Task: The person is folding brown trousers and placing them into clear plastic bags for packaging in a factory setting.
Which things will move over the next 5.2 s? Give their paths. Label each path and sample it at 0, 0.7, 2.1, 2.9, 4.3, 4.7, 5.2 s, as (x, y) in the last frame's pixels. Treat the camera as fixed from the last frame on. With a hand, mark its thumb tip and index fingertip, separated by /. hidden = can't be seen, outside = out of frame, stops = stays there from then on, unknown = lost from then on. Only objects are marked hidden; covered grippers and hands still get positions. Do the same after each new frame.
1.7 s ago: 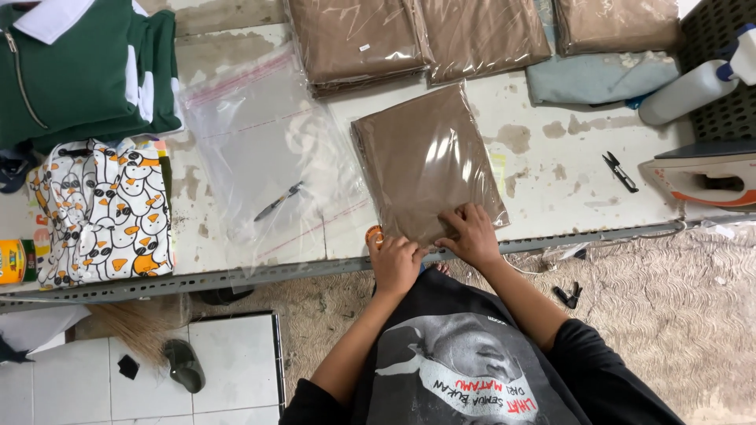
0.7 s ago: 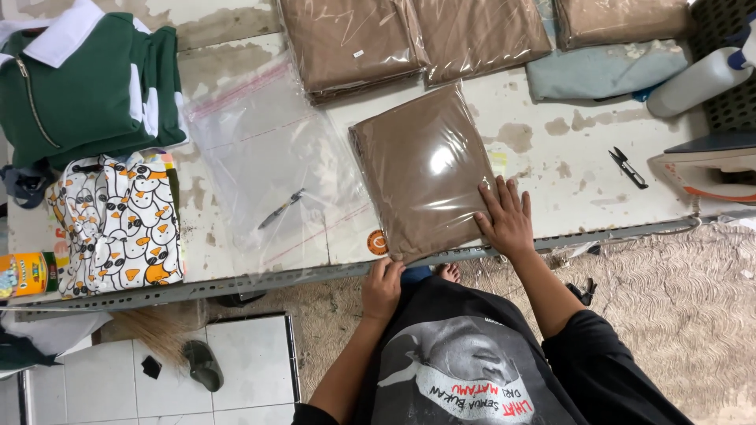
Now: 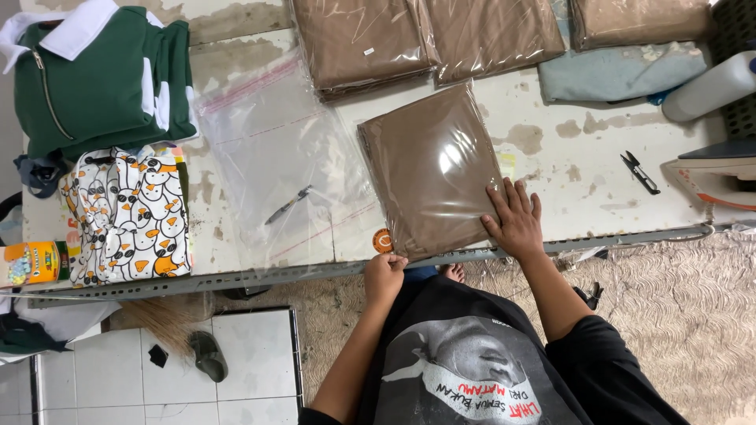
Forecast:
left hand: (404, 260)/(402, 261) (396, 273)/(399, 270) (406, 256)/(411, 250) (408, 280)/(400, 266) (392, 261)/(394, 266) (387, 254)/(382, 261) (388, 260)/(382, 250)
right hand: (481, 217)/(488, 187) (414, 273)/(414, 270) (416, 274)/(411, 267) (410, 257)/(413, 259) (418, 256)/(426, 254) (420, 254)/(425, 244) (436, 264)/(439, 252)

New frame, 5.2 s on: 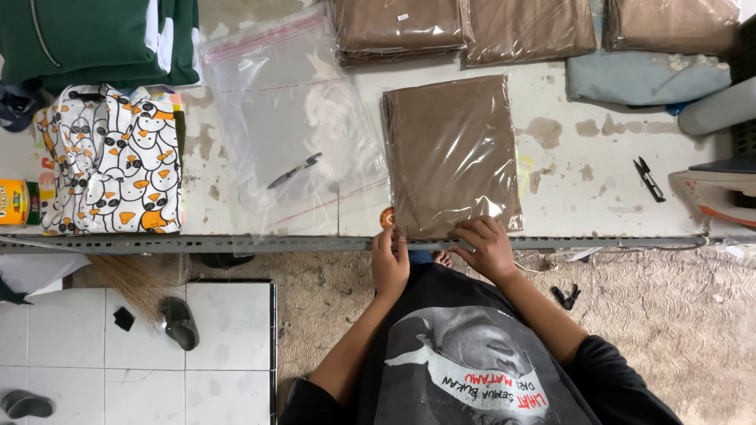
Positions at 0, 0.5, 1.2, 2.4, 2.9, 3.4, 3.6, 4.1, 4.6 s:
brown trousers in clear bag: (451, 157) (452, 155) (453, 155) (453, 152) (455, 147) (456, 141) (454, 142) (458, 141) (475, 147)
left hand: (399, 237)/(392, 226) (443, 241)/(444, 234) (445, 237)/(439, 235) (440, 225)/(422, 204) (444, 221)/(402, 186) (449, 215)/(410, 178) (419, 197)/(395, 179) (395, 183)/(392, 180) (454, 202)/(441, 198)
right hand: (447, 246)/(452, 234) (455, 239)/(458, 240) (455, 230)/(459, 233) (455, 226)/(462, 219) (497, 191)/(506, 165) (528, 186)/(520, 159) (513, 189)/(525, 159) (542, 192)/(536, 166) (489, 214)/(486, 195)

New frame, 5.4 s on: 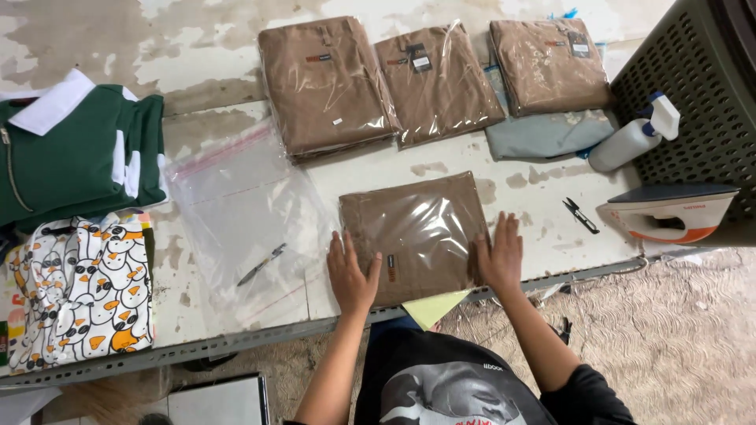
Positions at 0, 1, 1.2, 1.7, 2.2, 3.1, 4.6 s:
brown trousers in clear bag: (413, 238) (414, 238) (413, 237) (417, 239) (448, 158) (461, 205) (454, 200)
yellow sticker sheet: (435, 309) (435, 309) (435, 309) (435, 309) (435, 309) (389, 267) (387, 286)
left hand: (380, 253)/(346, 230) (384, 260)/(364, 232) (359, 260)/(349, 249) (371, 229)/(353, 238) (386, 162)/(367, 127) (353, 271)/(351, 265) (349, 290)/(366, 269)
right hand: (479, 234)/(503, 213) (468, 246)/(476, 221) (479, 237)/(497, 218) (456, 218)/(467, 217) (517, 166)/(515, 160) (502, 232)/(489, 236) (408, 251)/(411, 234)

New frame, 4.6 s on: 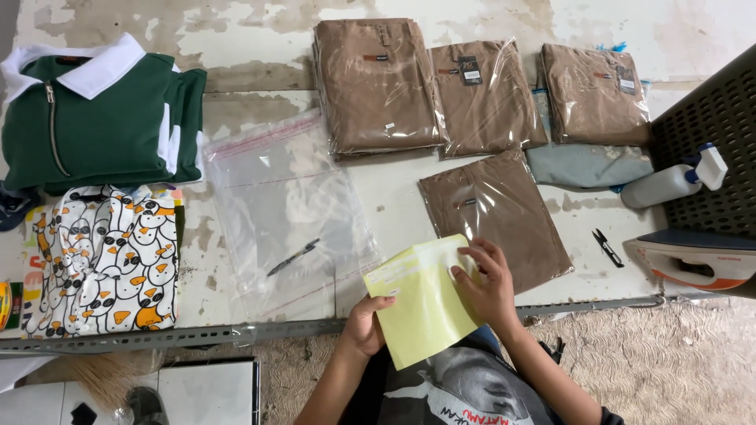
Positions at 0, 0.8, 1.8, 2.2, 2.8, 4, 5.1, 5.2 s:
brown trousers in clear bag: (496, 224) (496, 224) (496, 224) (496, 224) (492, 229) (514, 218) stops
yellow sticker sheet: (425, 300) (419, 301) (384, 283) (381, 283) (325, 215) stops
left hand: (393, 302)/(407, 281) (385, 297)/(407, 278) (345, 297)/(358, 270) (338, 300)/(348, 271) (301, 268)/(271, 272) (443, 276)/(443, 257) (467, 284)/(458, 285) (461, 287)/(456, 286)
right hand: (455, 270)/(459, 254) (444, 277)/(445, 268) (537, 253)/(536, 255) (508, 270)/(510, 261) (539, 267)/(541, 280) (537, 296)/(540, 289) (473, 288)/(477, 284) (472, 290)/(476, 288)

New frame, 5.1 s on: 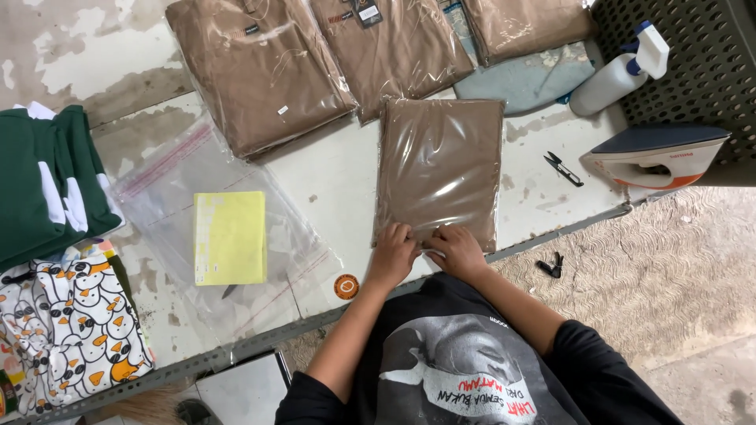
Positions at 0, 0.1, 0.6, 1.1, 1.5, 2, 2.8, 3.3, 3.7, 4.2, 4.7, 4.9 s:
brown trousers in clear bag: (439, 175) (439, 175) (439, 175) (440, 173) (439, 173) (440, 173) (440, 171) (441, 169) (441, 171) (435, 171) (426, 182) (421, 184)
left hand: (419, 249)/(410, 252) (415, 253)/(409, 253) (408, 249)/(408, 252) (385, 244)/(383, 243) (379, 244)/(375, 243) (375, 240)/(375, 240) (400, 240)/(376, 224) (398, 238)/(377, 224) (389, 242)/(381, 231) (401, 238)/(424, 248) (366, 213)/(338, 216) (391, 228)/(371, 229)
right hand: (427, 251)/(429, 245) (427, 252)/(430, 249) (442, 247)/(444, 247) (488, 252)/(491, 241) (497, 246)/(501, 243) (497, 244)/(499, 236) (460, 246)/(468, 219) (428, 239)/(456, 195) (486, 250)/(513, 210) (471, 249)/(483, 208) (488, 238)/(520, 219) (488, 185)/(510, 156)

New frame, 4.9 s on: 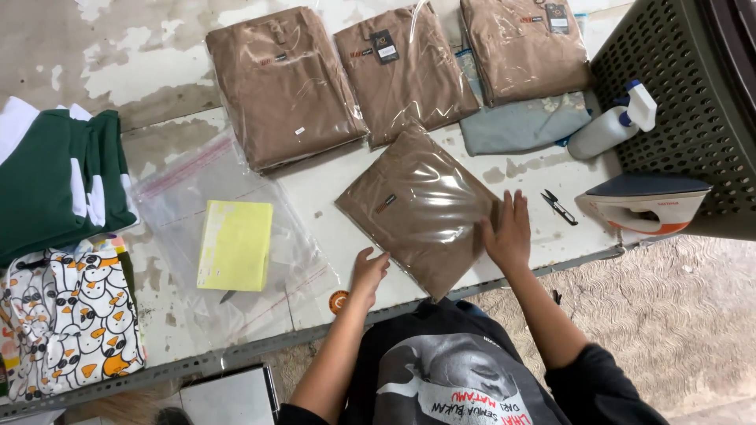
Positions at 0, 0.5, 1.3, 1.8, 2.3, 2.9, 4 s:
brown trousers in clear bag: (421, 211) (414, 244) (444, 222) (443, 219) (442, 217) (438, 193) (418, 111)
bagged brown trousers with black hang tag: (405, 72) (405, 72) (405, 72) (405, 72) (405, 72) (405, 72) outside
left hand: (389, 251)/(370, 250) (369, 246)/(362, 244) (399, 247)/(394, 257) (405, 242)/(382, 236) (405, 242)/(385, 228) (402, 211)/(382, 199) (383, 131)/(349, 145)
right hand: (484, 218)/(506, 193) (455, 240)/(469, 241) (486, 210)/(490, 215) (489, 208)/(497, 200) (491, 211)/(498, 198) (485, 175)/(493, 157) (453, 98)/(462, 84)

